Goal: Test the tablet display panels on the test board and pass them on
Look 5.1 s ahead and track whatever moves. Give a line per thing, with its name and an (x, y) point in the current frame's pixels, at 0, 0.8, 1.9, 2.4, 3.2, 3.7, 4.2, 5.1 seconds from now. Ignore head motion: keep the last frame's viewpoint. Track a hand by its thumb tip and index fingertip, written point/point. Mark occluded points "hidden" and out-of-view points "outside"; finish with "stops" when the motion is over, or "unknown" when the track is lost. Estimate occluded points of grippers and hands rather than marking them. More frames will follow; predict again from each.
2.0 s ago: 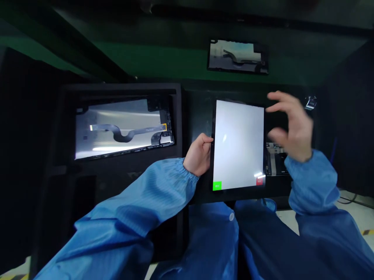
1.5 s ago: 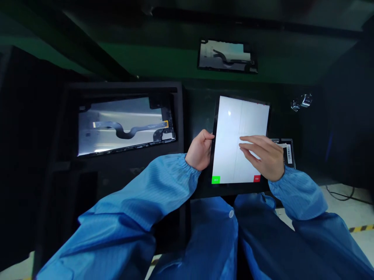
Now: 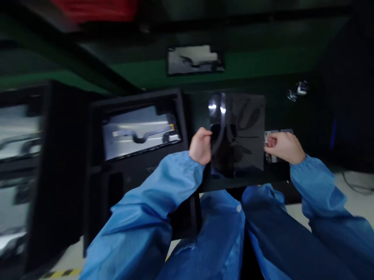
tablet display panel with flex cable: (237, 136) (272, 2) (254, 39) stops
tablet display panel with flex cable: (140, 131) (140, 131) (140, 131) (140, 131) (229, 148) (231, 131) (232, 129) (230, 128)
left hand: (212, 132)/(225, 122) (256, 31)/(275, 7) (163, 144)/(154, 117) (161, 193)/(156, 162) (220, 153)/(232, 159) (214, 137)/(232, 140) (250, 146)/(252, 150) (255, 150)/(253, 150)
right hand: (267, 147)/(271, 148) (264, 147)/(266, 149) (299, 92)/(305, 72) (279, 143)/(277, 118) (282, 149)/(281, 134) (274, 150)/(279, 132) (274, 144)/(274, 131) (271, 144)/(268, 136)

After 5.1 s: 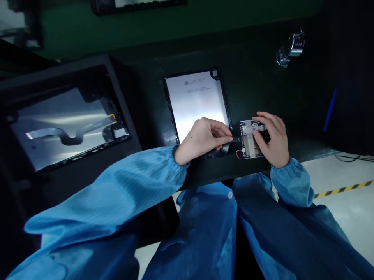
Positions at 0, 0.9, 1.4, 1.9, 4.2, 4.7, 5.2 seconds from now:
tablet display panel with flex cable: (198, 113) (196, 113) (195, 112) (195, 112) (222, 104) (200, 111) (200, 112)
left hand: (235, 140)/(232, 140) (233, 140)/(230, 142) (232, 141)/(231, 143) (233, 141)/(231, 143) (149, 93)/(192, 95) (144, 109)/(184, 103) (143, 107)/(179, 98)
right hand: (255, 130)/(252, 120) (254, 131)/(251, 122) (254, 131)/(251, 122) (253, 132)/(250, 122) (219, 183)/(213, 178) (273, 121)/(267, 121) (273, 121)/(267, 123)

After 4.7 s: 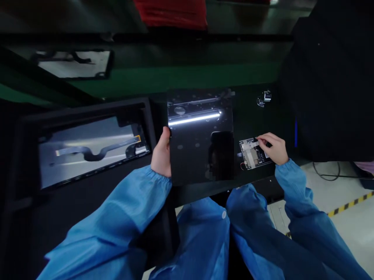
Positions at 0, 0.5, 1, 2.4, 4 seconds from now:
tablet display panel with flex cable: (200, 136) (201, 136) (205, 134) (212, 139) (219, 153)
left hand: (167, 132)/(195, 128) (166, 131)/(192, 125) (172, 132)/(192, 121) (181, 137)/(197, 133) unknown
right hand: (259, 140)/(255, 140) (259, 140)/(255, 142) (229, 149)/(229, 126) (230, 120)/(237, 130) (224, 104)/(215, 104)

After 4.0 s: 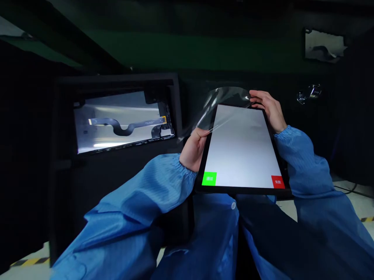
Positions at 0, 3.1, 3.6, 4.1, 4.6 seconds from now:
tablet display panel with flex cable: (241, 149) hidden (201, 103) outside (117, 14)
right hand: (261, 96)/(248, 94) (270, 157)/(273, 159) (267, 154)/(271, 157) (266, 153)/(267, 157) (267, 153)/(267, 158)

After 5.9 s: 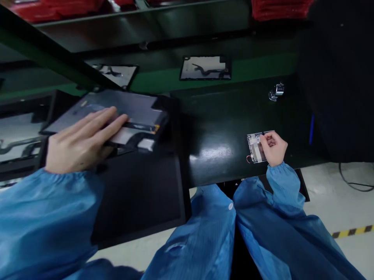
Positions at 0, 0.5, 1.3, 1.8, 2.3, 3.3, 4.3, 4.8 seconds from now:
tablet display panel with flex cable: (111, 121) (214, 150) (224, 141) (225, 137) (224, 137) (222, 137) (223, 138) (224, 146)
left hand: (117, 135)/(130, 117) (199, 147)/(218, 155) (223, 136)/(223, 123) (237, 148)/(228, 149) (246, 148)/(244, 147) (247, 146)/(246, 147) (240, 134)/(240, 135) (218, 131)/(209, 120)
right hand: (261, 136)/(262, 141) (260, 137)/(262, 142) (258, 138)/(260, 143) (257, 138)/(259, 143) (256, 138)/(259, 143) (256, 138)/(259, 143) (252, 146)/(256, 143) (229, 182)/(223, 168)

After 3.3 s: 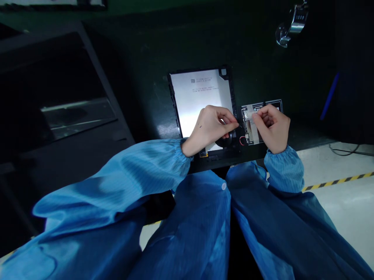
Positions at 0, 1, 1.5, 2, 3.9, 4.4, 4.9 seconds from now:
tablet display panel with flex cable: (203, 113) (204, 114) (209, 124) (227, 102) (197, 108) (202, 107) (204, 105)
left hand: (239, 125)/(238, 127) (230, 107)/(230, 110) (198, 102)/(181, 82) (189, 98)/(187, 101) (148, 92)/(189, 86) (147, 87)/(186, 85) (149, 90)/(182, 100)
right hand: (253, 114)/(257, 121) (246, 124)/(252, 121) (217, 166)/(209, 152) unknown

